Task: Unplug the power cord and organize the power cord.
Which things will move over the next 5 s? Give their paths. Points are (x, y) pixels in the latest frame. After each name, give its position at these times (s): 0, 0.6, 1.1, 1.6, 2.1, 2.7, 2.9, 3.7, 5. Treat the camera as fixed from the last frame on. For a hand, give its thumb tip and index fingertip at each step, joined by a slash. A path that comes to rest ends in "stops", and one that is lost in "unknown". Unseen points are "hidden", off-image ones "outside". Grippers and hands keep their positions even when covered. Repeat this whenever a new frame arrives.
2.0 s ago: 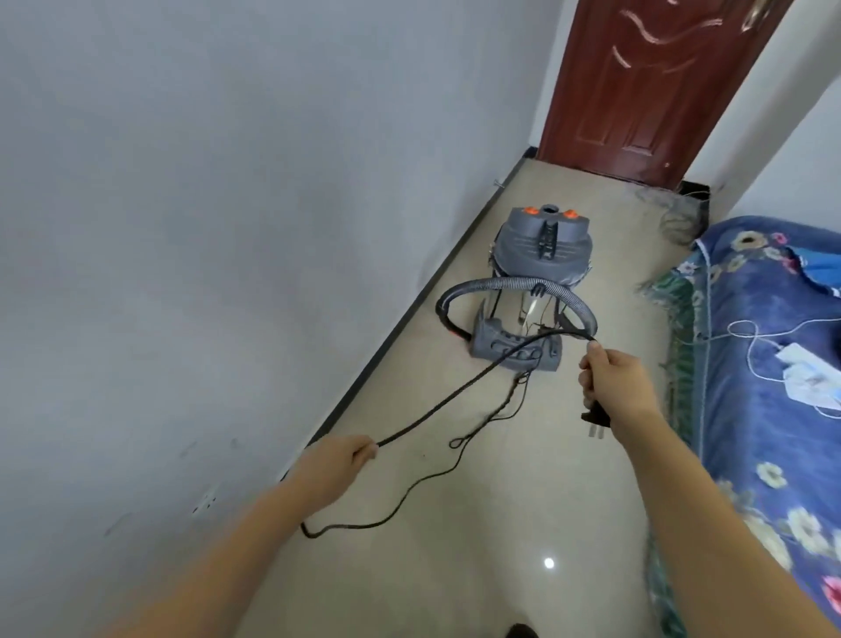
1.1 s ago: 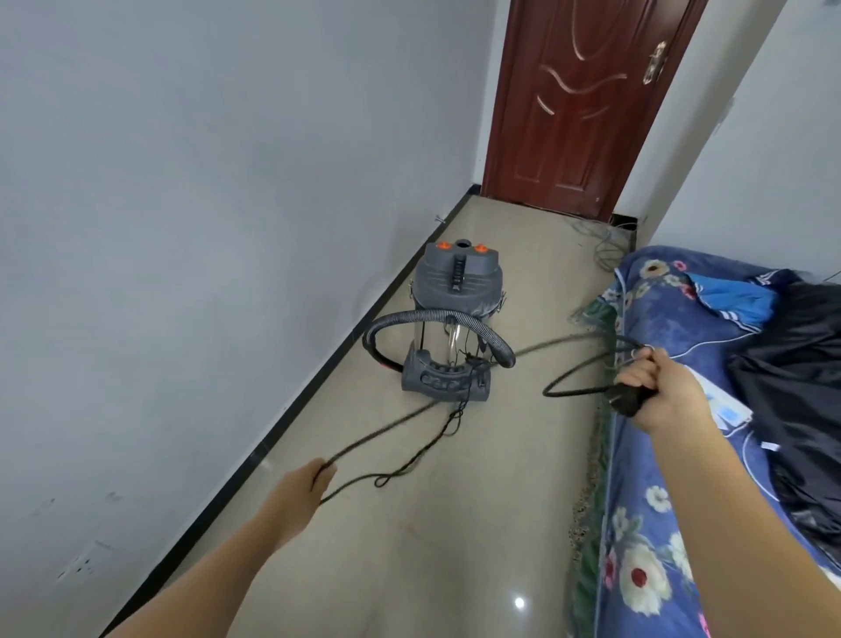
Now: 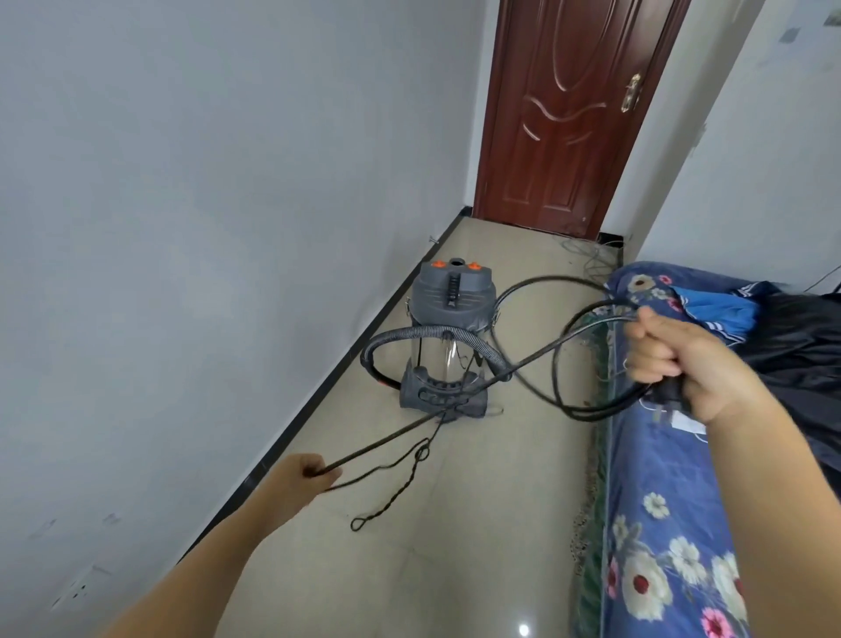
black power cord: (552, 353) (502, 425) (520, 411) (557, 399) (530, 450) (528, 277) (534, 242) (560, 231) (552, 207)
left hand: (342, 470)/(311, 487) (475, 479)/(442, 498) (405, 436)/(368, 452) (458, 476)/(431, 495) (515, 422)/(504, 429) (422, 333)/(414, 343) (428, 297)/(429, 303) (476, 270)/(470, 279) (495, 218)/(491, 228)
right hand: (634, 307)/(634, 331) (466, 360)/(466, 379) (542, 375)/(551, 395) (601, 313)/(607, 331) (498, 400)/(508, 421) (533, 252)/(543, 267) (558, 203)/(550, 220) (578, 199)/(576, 198) (547, 183)/(550, 202)

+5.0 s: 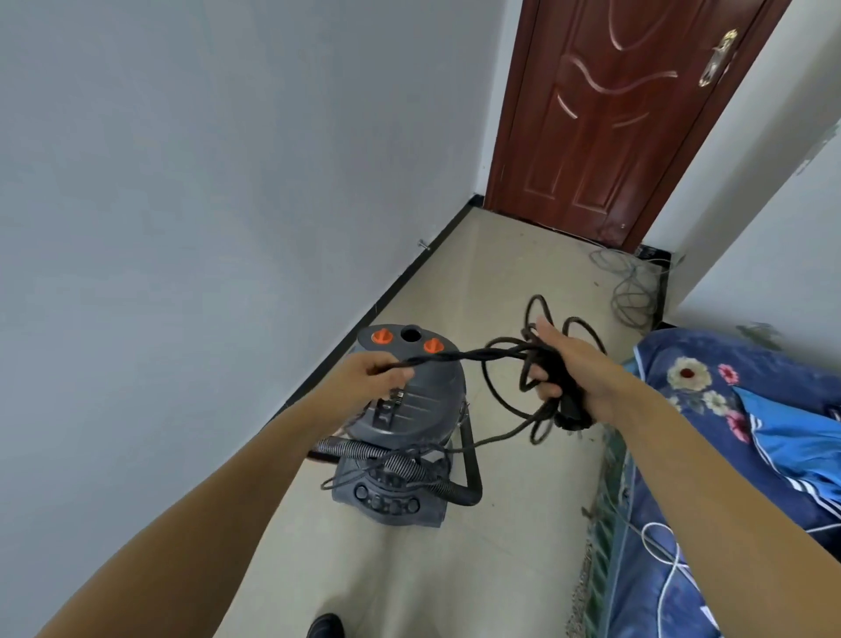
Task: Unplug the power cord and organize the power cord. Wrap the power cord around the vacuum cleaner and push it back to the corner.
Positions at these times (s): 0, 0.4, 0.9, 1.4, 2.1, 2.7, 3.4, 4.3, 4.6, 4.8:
black power cord: (532, 368) (500, 389) (492, 405) (449, 392) (471, 380) (427, 406) (418, 411) (397, 403) stops
left hand: (413, 371)/(406, 388) (466, 367)/(467, 317) (467, 378)/(462, 380) (443, 354)/(441, 358) (378, 393)/(390, 393) (391, 405)/(390, 401) (381, 395)/(383, 380) (360, 389)/(362, 382) (357, 385)/(364, 377) (357, 384)/(357, 379)
right hand: (530, 315)/(530, 357) (500, 356)/(507, 401) (488, 328)/(470, 397) (428, 421)/(420, 393) (475, 386)/(481, 384) (430, 411)/(438, 411) (406, 407)/(412, 404) (390, 404)/(399, 388) (405, 388)/(402, 376) (407, 380)/(406, 371)

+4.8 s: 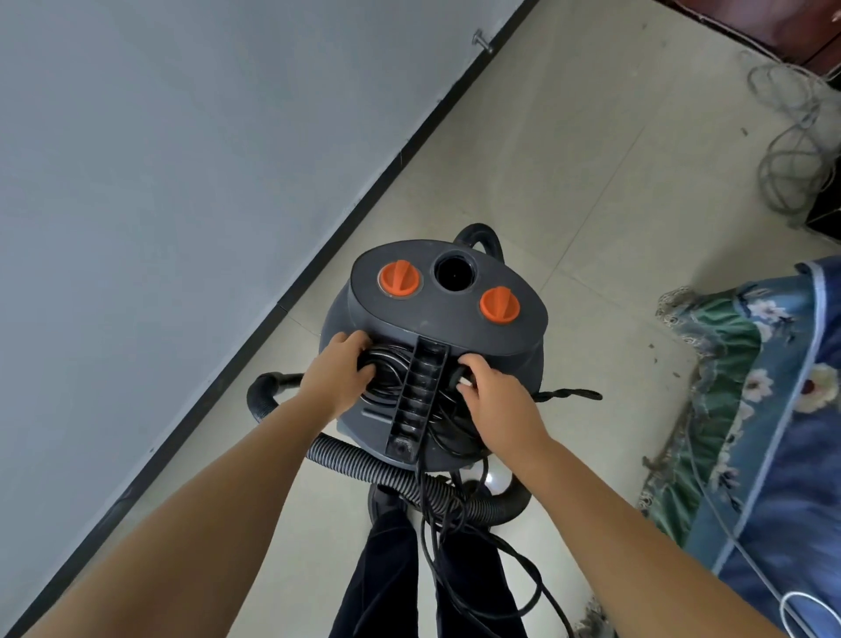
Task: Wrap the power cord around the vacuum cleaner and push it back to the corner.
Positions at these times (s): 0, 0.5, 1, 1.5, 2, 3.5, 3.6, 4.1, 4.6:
black power cord: (434, 401) (442, 396) (460, 349) (521, 252) (615, 159) outside outside outside outside
gray vacuum cleaner with orange knobs: (434, 358) (434, 358) (435, 327) (498, 253) (571, 190) (827, 141) (838, 148) outside outside
left hand: (368, 363)/(368, 348) (435, 398)/(409, 343) (446, 356)/(449, 312) (511, 241)/(525, 206) (605, 145)/(622, 121) outside outside outside outside
right hand: (461, 378)/(459, 353) (457, 354)/(453, 304) (481, 315)/(469, 270) (553, 216)/(554, 175) (645, 136)/(655, 97) outside outside outside outside

